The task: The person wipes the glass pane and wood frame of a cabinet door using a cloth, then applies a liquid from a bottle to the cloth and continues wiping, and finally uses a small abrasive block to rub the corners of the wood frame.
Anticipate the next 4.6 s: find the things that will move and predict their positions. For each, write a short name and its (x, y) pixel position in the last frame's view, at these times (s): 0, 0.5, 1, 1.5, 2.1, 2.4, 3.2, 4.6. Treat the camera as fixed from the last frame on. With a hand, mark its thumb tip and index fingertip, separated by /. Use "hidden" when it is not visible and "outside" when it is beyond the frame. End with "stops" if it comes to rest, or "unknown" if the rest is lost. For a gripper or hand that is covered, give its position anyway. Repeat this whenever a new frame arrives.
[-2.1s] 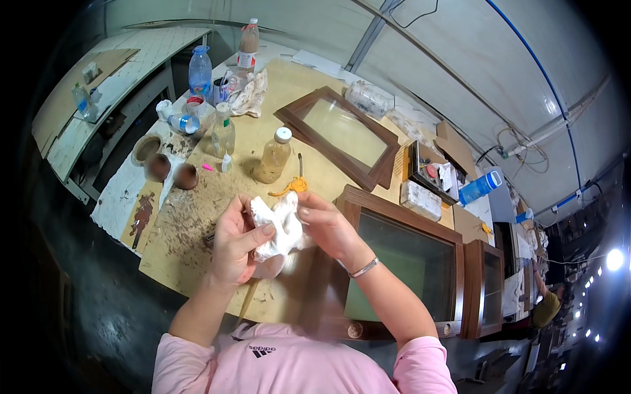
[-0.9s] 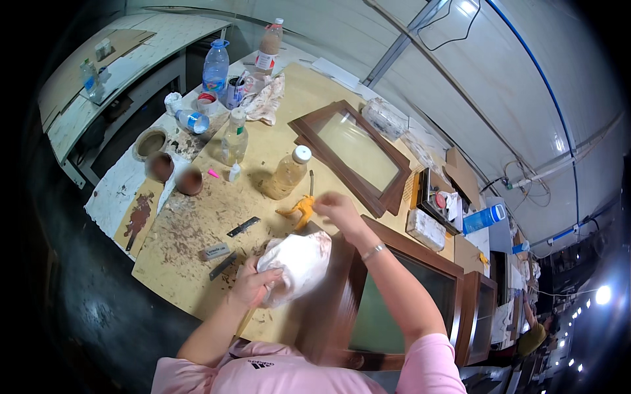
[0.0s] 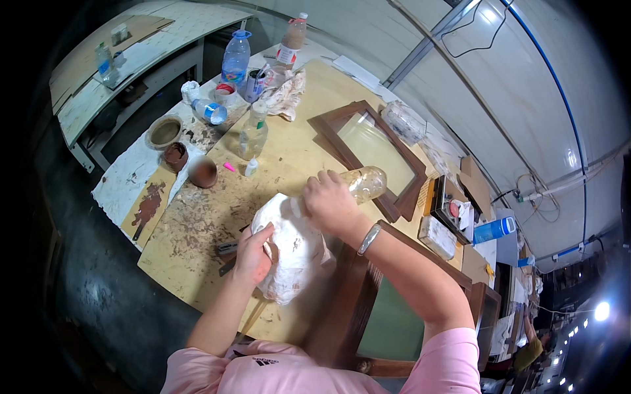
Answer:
stained white cloth: (290, 246) (296, 249) (294, 252) (283, 253) (321, 279) (346, 261) (328, 283) (392, 369)
white-capped bottle of yellowish liquid: (353, 188) (372, 184) (366, 188) (309, 169) (312, 179) stops
left hand: (270, 225)/(275, 214) (275, 226)/(285, 216) (274, 232)/(281, 218) (259, 238)/(267, 223) (344, 318)/(371, 310) (346, 302)/(375, 292) (328, 279)/(341, 260) (415, 354)/(396, 337)
right hand: (309, 207)/(313, 195) (322, 201)/(328, 195) (315, 203)/(322, 199) (298, 160)/(306, 159) (439, 250)/(446, 244) (452, 324)/(453, 333) (454, 322)/(452, 331) (438, 361)/(441, 346)

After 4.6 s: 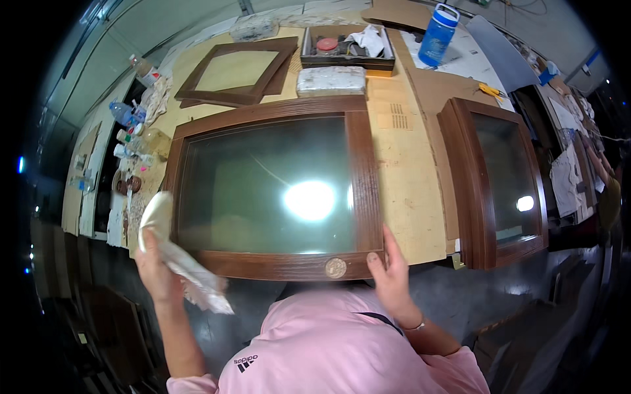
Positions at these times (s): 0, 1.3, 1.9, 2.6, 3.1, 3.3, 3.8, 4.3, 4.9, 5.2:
stained white cloth: (179, 258) (289, 165) (225, 184) (191, 172) (220, 189) (216, 205) (219, 203) (209, 197) (235, 169) (178, 199)
left hand: (143, 229)/(158, 218) (332, 148)/(346, 114) (267, 153)/(266, 119) (235, 177)/(227, 150) (268, 253)/(279, 223) (297, 274)/(313, 247) (274, 262)/(305, 246) (251, 253)/(272, 243) (309, 146)/(319, 120) (214, 148)/(213, 141)
right hand: (370, 252)/(382, 223) (369, 264)/(376, 233) (376, 264)/(382, 231) (373, 264)/(383, 234) (348, 146)/(373, 136) (339, 149)/(364, 139) (346, 144)/(370, 138) (344, 146)/(369, 136) (344, 148)/(371, 129) (346, 148)/(372, 131)

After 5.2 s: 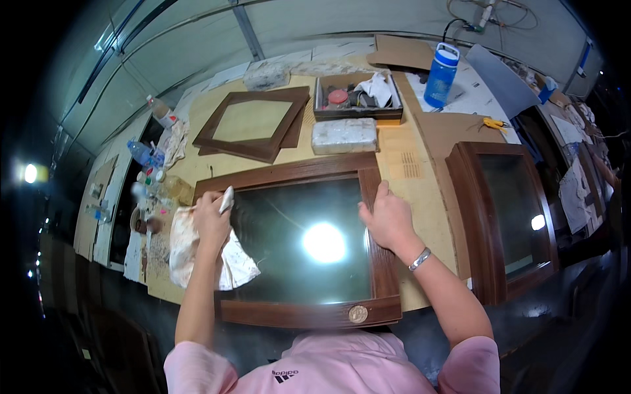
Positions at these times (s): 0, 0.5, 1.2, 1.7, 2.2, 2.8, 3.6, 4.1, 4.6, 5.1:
stained white cloth: (205, 248) (223, 227) (228, 212) (218, 214) (232, 205) (199, 225) (208, 270) (194, 264) (141, 232) (163, 234)
wood-framed glass cabinet door: (298, 241) (294, 244) (298, 241) (297, 243) (289, 246) (288, 243) (294, 243) (289, 230) (233, 173) (254, 208)
left hand: (239, 202)/(238, 195) (274, 210)/(277, 195) (264, 241)/(284, 233) (217, 248)/(228, 239) (260, 192)/(246, 180) (199, 212)/(198, 195) (209, 246)/(201, 230) (191, 233)/(190, 221) (126, 213)/(120, 196) (153, 215)/(151, 206)
right hand: (364, 206)/(387, 187) (365, 205)/(389, 183) (365, 205)/(389, 184) (366, 202)/(387, 186) (362, 201)/(384, 182) (367, 201)/(391, 179) (385, 184)/(388, 192) (394, 153)/(392, 166) (471, 98)/(433, 101) (410, 211)/(422, 193)

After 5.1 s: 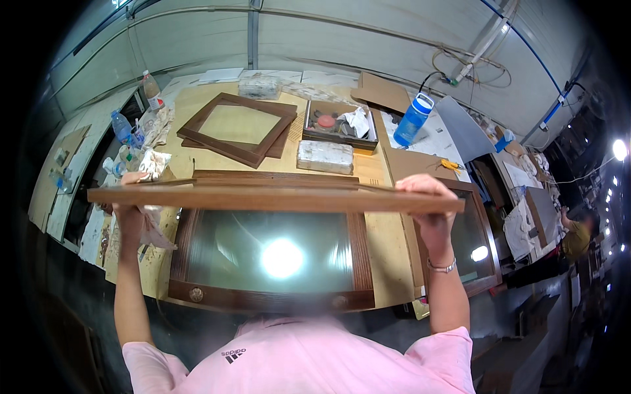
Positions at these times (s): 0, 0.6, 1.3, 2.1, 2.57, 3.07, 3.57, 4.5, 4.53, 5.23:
stained white cloth: (148, 212) (166, 250) (179, 239) (173, 286) (181, 294) (232, 261) (289, 255) (299, 209) (300, 216) (269, 245)
wood-framed glass cabinet door: (274, 193) (265, 245) (263, 235) (262, 237) (261, 241) (268, 238) (276, 242) (280, 246) (277, 247) (282, 243)
left hand: (142, 189)/(142, 180) (168, 250)/(156, 231) (162, 238)/(161, 222) (167, 252)/(174, 254) (170, 264)/(175, 262) (243, 295)/(263, 277) (284, 289)/(311, 284) (313, 263)/(327, 246) (317, 274)/(329, 255) (247, 300)/(266, 292)
right hand: (401, 205)/(409, 194) (379, 280)/(374, 272) (362, 277)/(358, 270) (353, 253)/(357, 247) (359, 253)/(365, 245) (360, 247)/(369, 246) (369, 245)/(378, 251) (376, 241)/(371, 255) (375, 242)/(371, 255) (378, 247)/(379, 257)

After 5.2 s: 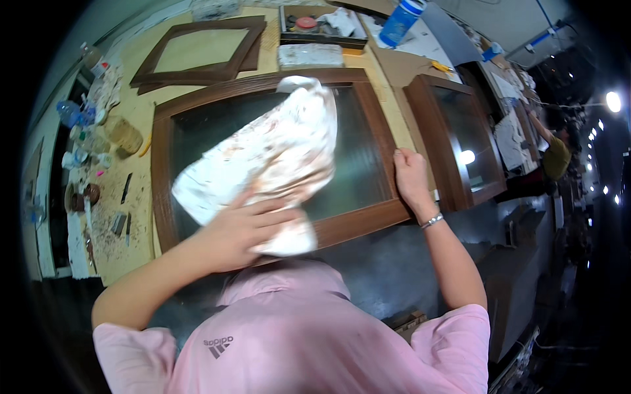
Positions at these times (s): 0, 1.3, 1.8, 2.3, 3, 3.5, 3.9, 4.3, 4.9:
stained white cloth: (271, 167) (254, 204) (153, 203) (140, 181) (273, 149) (279, 153) (274, 154) (275, 150) (287, 142)
wood-framed glass cabinet door: (281, 163) (271, 166) (250, 161) (234, 165) (242, 164) (255, 158) (250, 159) (249, 156) (260, 155)
small gray abrasive block: (118, 224) (118, 224) (118, 224) (118, 224) (117, 223) (146, 181) (143, 104) (157, 251) (87, 253)
left hand: (261, 246)/(281, 229) (228, 282)/(250, 272) (182, 237)/(190, 214) (148, 184)/(152, 169) (122, 223)/(112, 211) (147, 186)/(140, 169) (149, 111)/(145, 103) (154, 251)/(153, 231) (90, 255)/(84, 255)
right hand: (396, 150)/(396, 162) (393, 149)/(394, 159) (281, 237)/(270, 214) (258, 247)/(251, 222) (299, 194)/(302, 157) (283, 195)/(296, 175) (276, 196)/(292, 178) (284, 193)/(293, 174) (302, 187)/(310, 167)

